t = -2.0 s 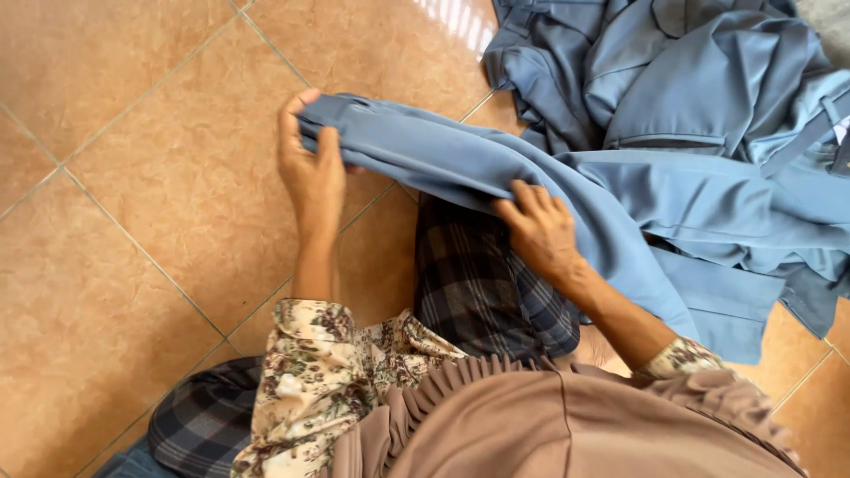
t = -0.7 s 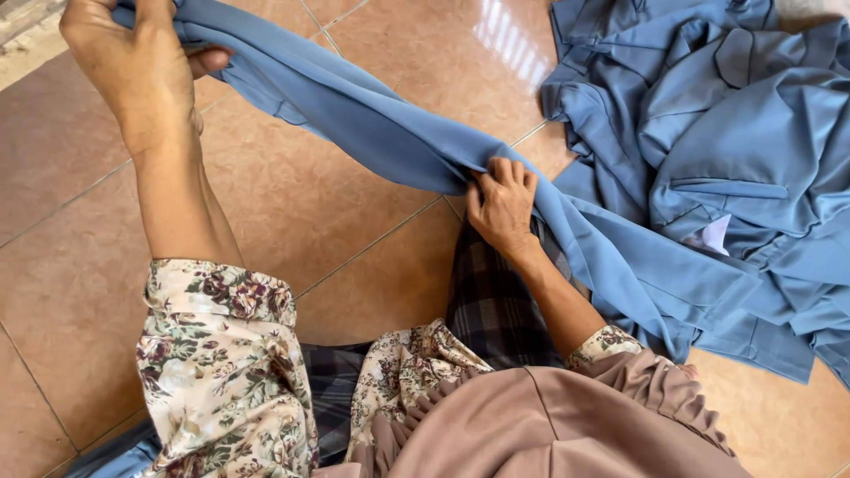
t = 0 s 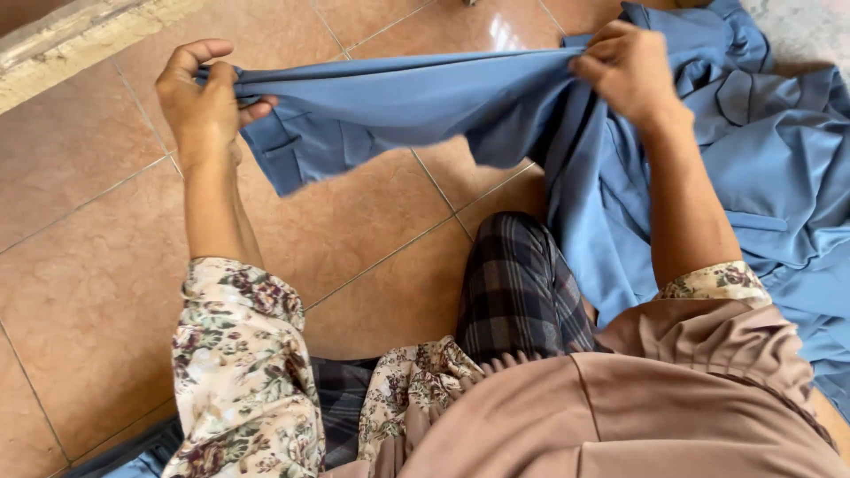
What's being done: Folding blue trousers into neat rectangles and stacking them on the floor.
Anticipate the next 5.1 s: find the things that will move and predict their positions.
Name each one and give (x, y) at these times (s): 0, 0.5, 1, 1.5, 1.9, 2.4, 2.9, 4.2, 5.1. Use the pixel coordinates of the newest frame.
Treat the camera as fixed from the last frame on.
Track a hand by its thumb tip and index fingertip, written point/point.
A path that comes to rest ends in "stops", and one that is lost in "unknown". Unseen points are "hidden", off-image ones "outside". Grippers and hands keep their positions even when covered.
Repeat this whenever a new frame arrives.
blue trousers: (491, 100) (365, 136) (348, 219) (310, 229) (301, 239) (254, 259) (235, 226) (221, 284) (246, 293)
left hand: (222, 66)/(222, 45) (133, 169)/(120, 154) (123, 348)/(120, 339) (280, 268)/(318, 279) (206, 283)/(235, 287) (133, 327)/(155, 328) (66, 295)/(91, 291) (281, 313)/(267, 298) (290, 343)/(291, 337)
right hand: (575, 67)/(580, 58) (452, 146)/(456, 154) (355, 274)/(356, 274) (311, 286)/(316, 286) (394, 255)/(397, 259) (415, 217)/(418, 218) (405, 101)/(397, 91) (374, 177)/(388, 146) (425, 220)/(428, 199)

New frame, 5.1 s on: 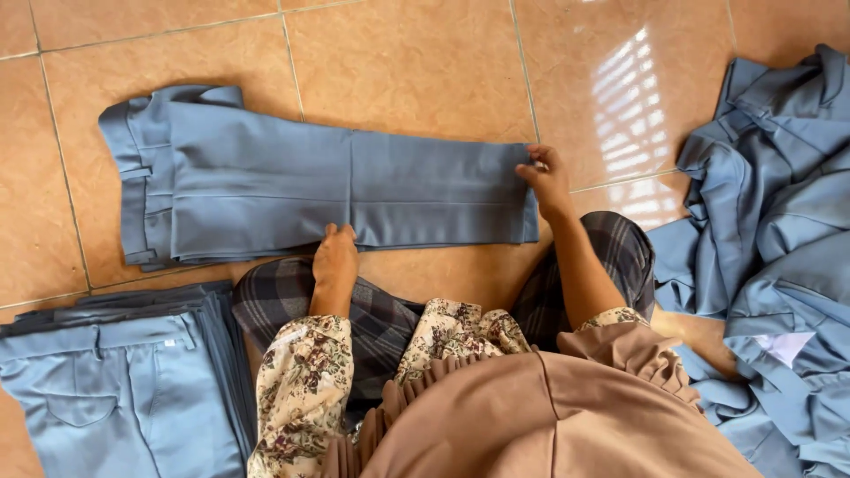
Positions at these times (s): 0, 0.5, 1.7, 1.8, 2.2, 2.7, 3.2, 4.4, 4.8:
blue trousers: (325, 183) (331, 183) (365, 176) (368, 169) (374, 169) (385, 156) (439, 140) (396, 149) (398, 152)
left hand: (348, 246)/(351, 241) (361, 246)/(363, 243) (376, 212)/(380, 208) (384, 185)/(388, 180) (413, 128)/(415, 120) (414, 107)/(412, 105) (465, 159)/(460, 151) (398, 179)/(385, 167) (463, 172)/(458, 144)
right hand: (520, 170)/(530, 151) (534, 180)/(552, 150) (576, 160)/(586, 153) (580, 158)/(590, 151) (583, 152)/(592, 146) (586, 147)/(594, 141) (661, 137)/(659, 126) (547, 134)/(550, 119) (472, 165)/(476, 138)

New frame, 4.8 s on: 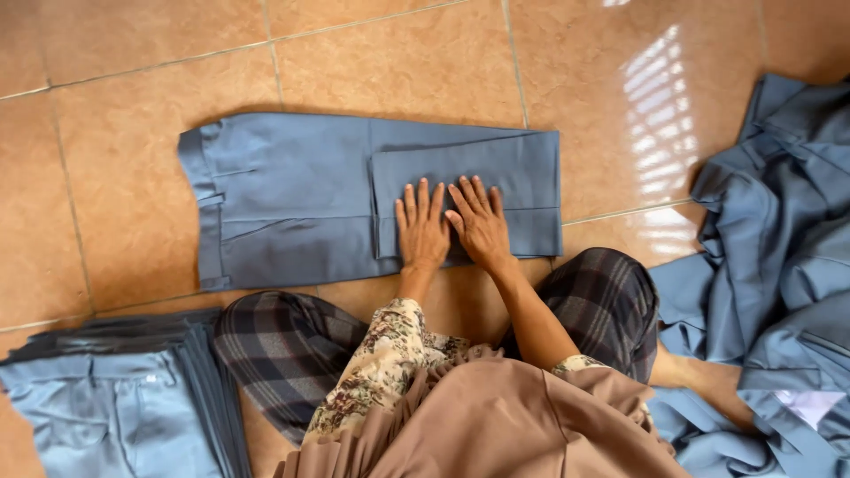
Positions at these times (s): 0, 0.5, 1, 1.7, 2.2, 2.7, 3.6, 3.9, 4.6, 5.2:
blue trousers: (372, 197) (372, 197) (382, 198) (487, 225) (452, 219) (437, 207) (450, 204) (454, 203) (397, 196) (444, 174)
left hand: (446, 214)/(440, 186) (433, 196)/(425, 170) (425, 230)/(403, 207) (523, 248)/(526, 241) (398, 234)/(387, 235) (405, 254)/(368, 241) (415, 256)/(372, 241) (421, 254)/(396, 251) (413, 203)/(390, 179) (426, 251)/(419, 249)
right hand: (452, 209)/(455, 182) (479, 181)/(486, 153) (549, 192)/(575, 168) (600, 169)/(611, 135) (470, 232)/(481, 206) (475, 221)/(489, 190) (527, 211)/(546, 189) (496, 251)/(523, 206) (436, 261)/(441, 251) (469, 236)/(461, 247)

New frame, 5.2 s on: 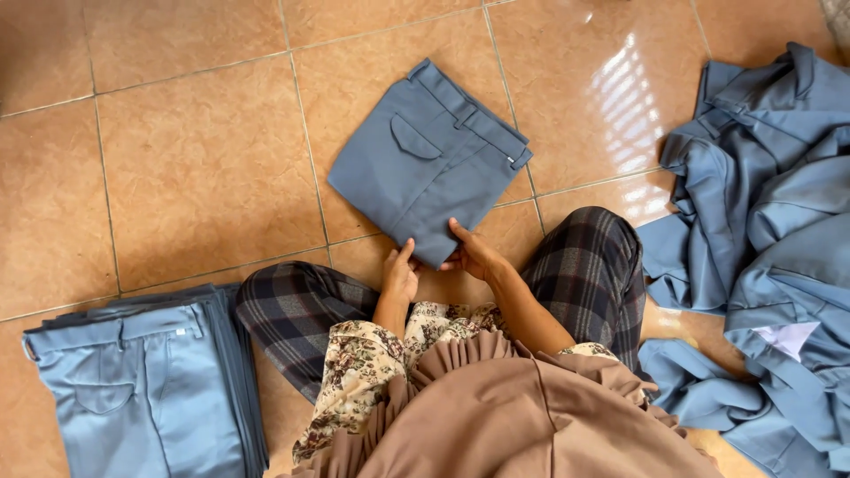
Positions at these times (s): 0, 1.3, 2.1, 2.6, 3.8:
blue trousers: (429, 159) (412, 195) (282, 261) (130, 454) (131, 453)
left hand: (414, 236)/(407, 237) (407, 263)/(381, 269) (253, 321)/(239, 300) outside (272, 267)/(234, 256)
right hand: (454, 220)/(447, 235) (491, 177)/(505, 159) (360, 179)/(361, 166) (175, 360)/(169, 341) (289, 258)/(279, 228)

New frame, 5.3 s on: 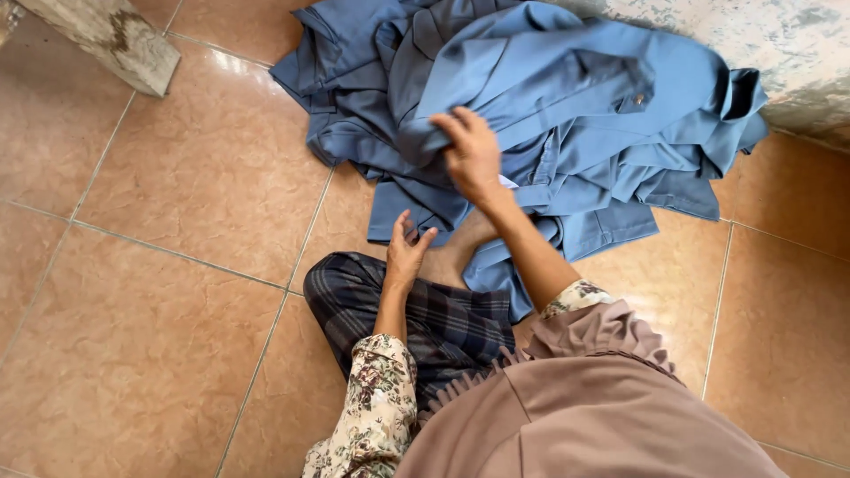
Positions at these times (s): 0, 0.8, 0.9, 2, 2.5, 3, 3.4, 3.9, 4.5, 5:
blue trousers: (558, 86) (532, 137) (528, 137) (440, 215) (448, 229) (398, 248) (275, 301) (234, 351) (223, 368) outside
left hand: (435, 233)/(408, 213) (402, 215)/(389, 214) (400, 216)/(382, 217) (270, 331)/(269, 330) (268, 327)/(265, 332) (176, 412)/(156, 433) outside outside outside outside
right hand: (451, 143)/(432, 120) (507, 212)/(463, 203) (505, 227)/(464, 217) (245, 222)/(250, 216) (306, 339)/(282, 339) (280, 342)/(265, 338) (238, 442)/(210, 451) (248, 423)/(230, 434) (250, 417)/(234, 420) (270, 395)/(240, 402)

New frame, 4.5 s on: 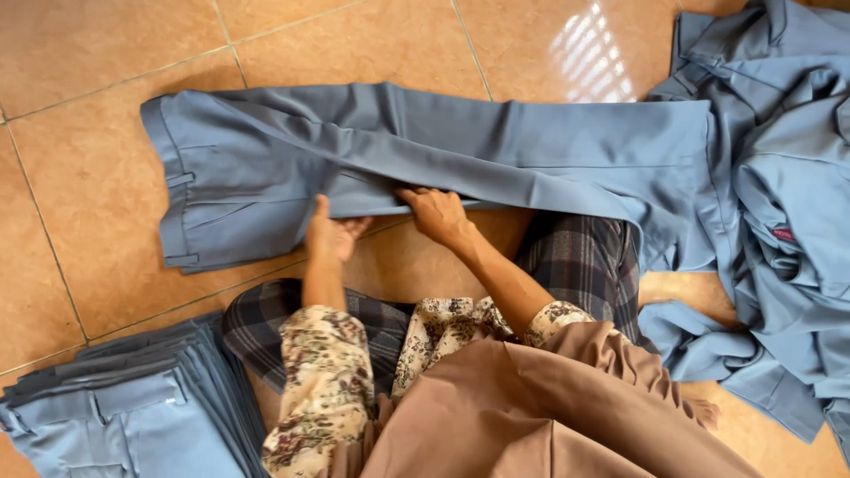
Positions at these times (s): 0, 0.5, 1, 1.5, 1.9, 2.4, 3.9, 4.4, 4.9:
blue trousers: (438, 159) (310, 181) (294, 196) (290, 193) (289, 190) (285, 192) (312, 186) (354, 180) (398, 166)
left hand: (313, 190)/(333, 202) (141, 260)/(159, 265) (248, 245)/(256, 245) (246, 250)/(250, 257) (236, 235)/(233, 260) (227, 247)/(226, 258) (342, 145)/(335, 123) (425, 134)/(407, 109) (477, 135)/(460, 108)
right hand: (416, 207)/(402, 198) (446, 211)/(425, 192) (453, 173)/(445, 156) (474, 123)/(475, 105) (493, 164)/(512, 145) (508, 174)/(510, 159) (530, 161)/(535, 126) (608, 163)/(603, 122) (655, 157)/(633, 125)

